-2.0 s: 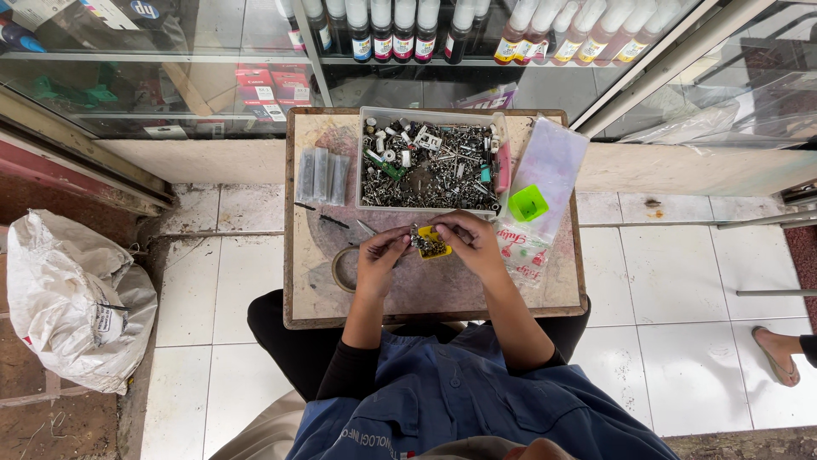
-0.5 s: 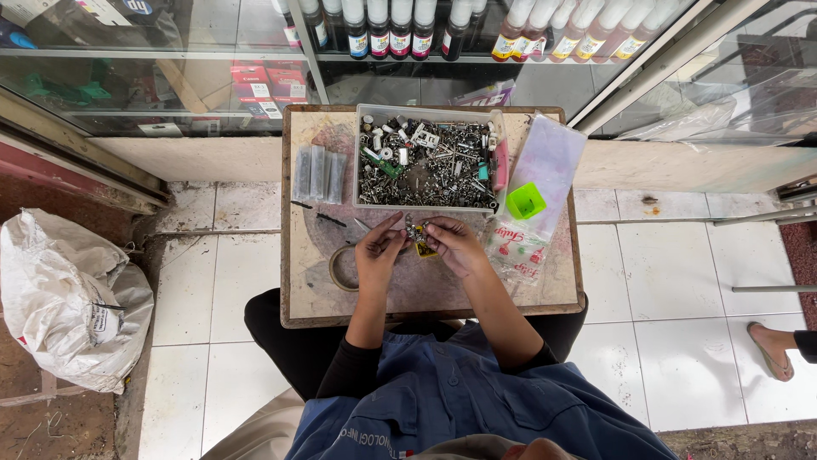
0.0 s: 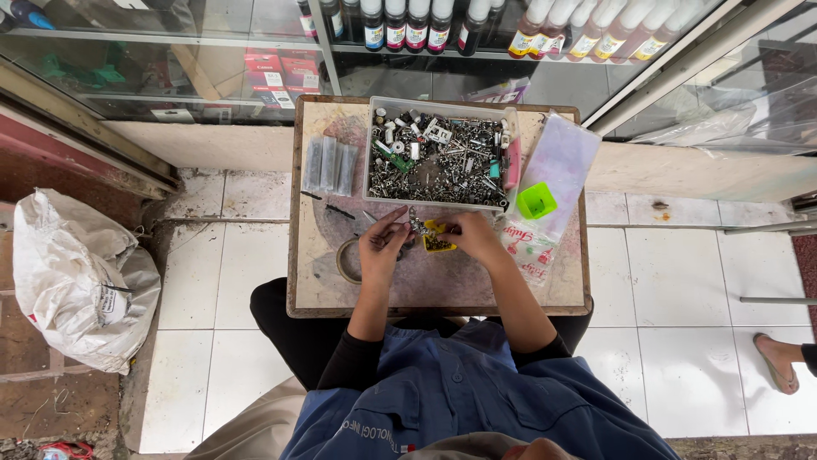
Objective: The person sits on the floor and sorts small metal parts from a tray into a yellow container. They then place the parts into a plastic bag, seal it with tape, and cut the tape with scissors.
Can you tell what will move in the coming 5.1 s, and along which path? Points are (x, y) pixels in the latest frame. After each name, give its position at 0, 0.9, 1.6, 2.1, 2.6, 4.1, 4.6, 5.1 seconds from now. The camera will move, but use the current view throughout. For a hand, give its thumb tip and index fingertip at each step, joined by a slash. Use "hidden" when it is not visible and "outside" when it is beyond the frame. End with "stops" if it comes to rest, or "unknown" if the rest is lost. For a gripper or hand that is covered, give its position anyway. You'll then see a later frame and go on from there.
right hand: (440, 234)/(436, 222) (440, 223)/(434, 214) (442, 216)/(436, 213) (439, 229)/(437, 224) (427, 229)/(431, 218) (445, 219)/(445, 215) (443, 218)/(444, 217) (424, 236)/(429, 226)

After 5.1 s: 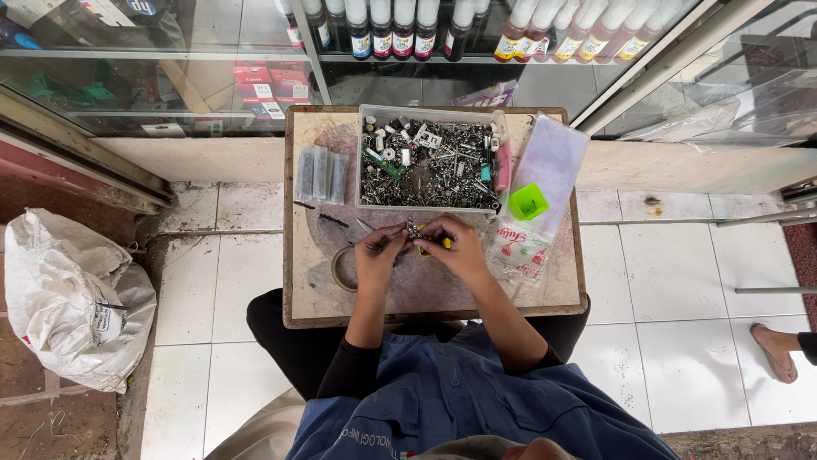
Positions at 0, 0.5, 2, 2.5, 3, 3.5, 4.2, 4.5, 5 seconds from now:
right hand: (418, 241)/(422, 231) (424, 235)/(428, 231) (425, 235)/(425, 225) (424, 237)/(425, 236) (424, 231)/(432, 234) (427, 225)/(427, 228) (418, 232)/(415, 229) (441, 210)/(436, 205) (412, 237)/(412, 222)

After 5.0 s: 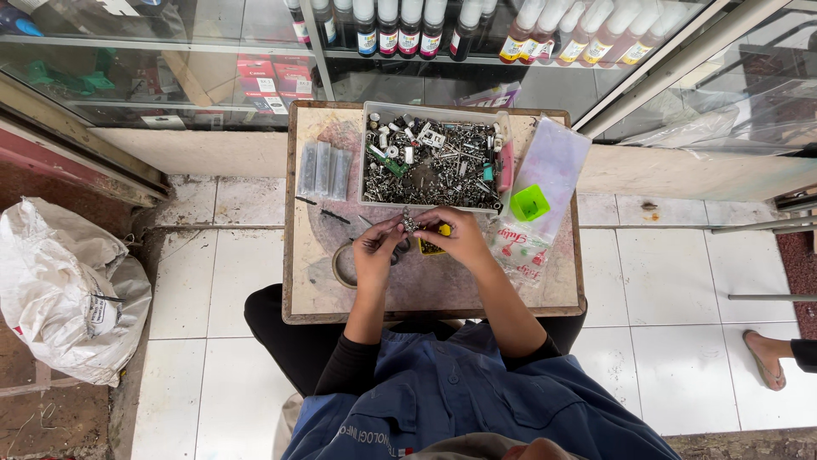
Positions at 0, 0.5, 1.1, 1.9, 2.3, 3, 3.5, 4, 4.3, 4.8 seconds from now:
left hand: (402, 225)/(399, 217) (399, 224)/(396, 217) (401, 231)/(399, 223) (408, 231)/(405, 224) (408, 232)/(406, 225) (403, 230)/(401, 222) (411, 235)/(413, 229) (417, 230)/(422, 223) stops
right hand: (414, 234)/(415, 219) (421, 231)/(418, 224) (419, 242)/(417, 236) (424, 236)/(423, 230) (423, 241)/(421, 234) (439, 239)/(438, 231) (421, 237)/(424, 229) (428, 233)/(430, 227) stops

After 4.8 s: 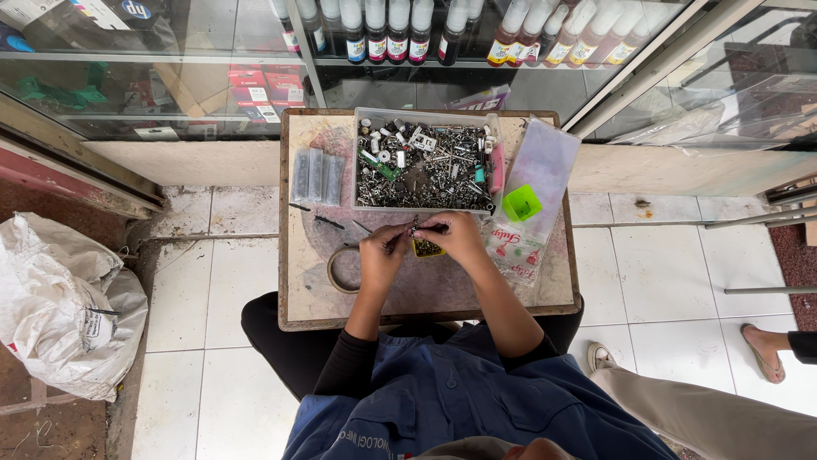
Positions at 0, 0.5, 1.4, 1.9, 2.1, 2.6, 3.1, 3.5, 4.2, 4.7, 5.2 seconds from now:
shiny metal piece with clinging screws: (412, 229) (411, 228) (412, 226) (415, 231) (413, 228) (415, 229) (419, 238) (416, 227) (394, 215) (403, 175) hidden
left hand: (406, 232)/(412, 228) (404, 229)/(407, 224) (405, 227)/(405, 221) (403, 228)/(402, 219) (405, 229)/(404, 221) (409, 230)/(409, 224) (415, 232)/(416, 226) (409, 222)/(410, 215) (389, 220)/(391, 214) (403, 184)/(400, 168) (400, 218)/(399, 206)
right hand: (420, 233)/(420, 226) (416, 232)/(418, 226) (419, 225)/(418, 221) (428, 233)/(424, 226) (417, 242)/(417, 223) (424, 239)/(426, 232) (428, 240)/(426, 236) (429, 230)/(427, 223) (432, 235)/(428, 229) (452, 232)/(447, 220) (517, 266)/(518, 255)

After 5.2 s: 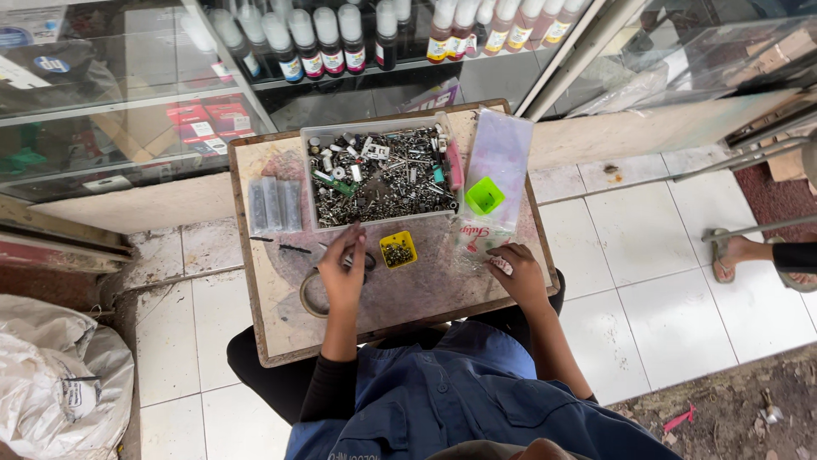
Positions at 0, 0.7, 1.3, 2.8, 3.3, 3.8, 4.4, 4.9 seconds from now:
single clear plastic bag: hidden (481, 241) (484, 239) (358, 255) (353, 266) (360, 263) (363, 272) (365, 278)
left hand: (360, 237)/(358, 225) (478, 260)/(474, 260) (482, 256)/(484, 245) (381, 270)/(376, 287) (386, 278)/(381, 282) (393, 287)/(334, 268) (381, 281)/(385, 279) (374, 281)/(378, 281)
right hand: (488, 262)/(487, 252) (488, 260)/(493, 255) (485, 255)/(494, 255) (386, 289)/(395, 283) (394, 276)/(394, 277) (400, 262)/(400, 254) (393, 281)/(393, 268) (395, 272)/(400, 263)

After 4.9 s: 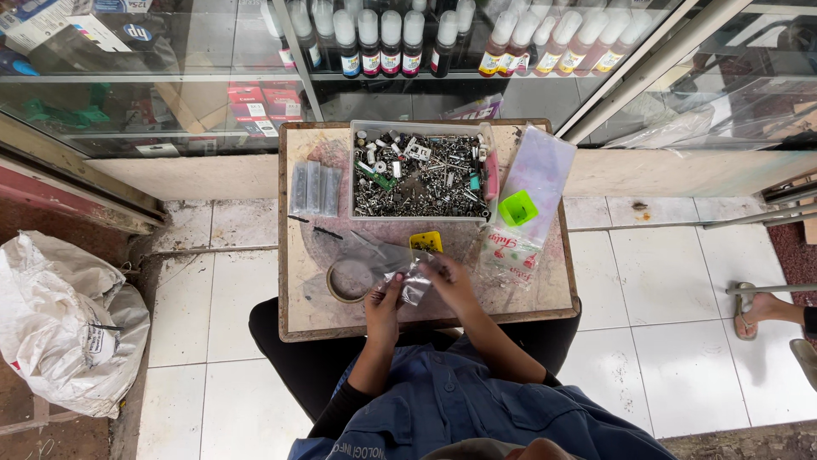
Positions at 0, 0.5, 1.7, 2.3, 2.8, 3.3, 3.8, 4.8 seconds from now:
small yellow container: (426, 245) (427, 249) (444, 283) (449, 291) (456, 277) (457, 278) (462, 269) (455, 247)
single clear plastic bag: (393, 268) (387, 266) (395, 262) (405, 270) (414, 257) (424, 254) (423, 243) (423, 243)
left hand: (402, 272)/(405, 273) (416, 270)/(407, 288) (418, 272)/(413, 275) (410, 267)/(414, 278) (380, 274)/(375, 291) (416, 270)/(427, 244) (438, 270)/(447, 250) (435, 258)/(437, 235)
right hand: (422, 268)/(426, 260) (427, 268)/(428, 241) (444, 308)/(437, 263) (459, 311)/(441, 267) (459, 301)/(452, 258) (460, 299)/(454, 260) (459, 291)/(473, 234) (444, 265)/(455, 226)

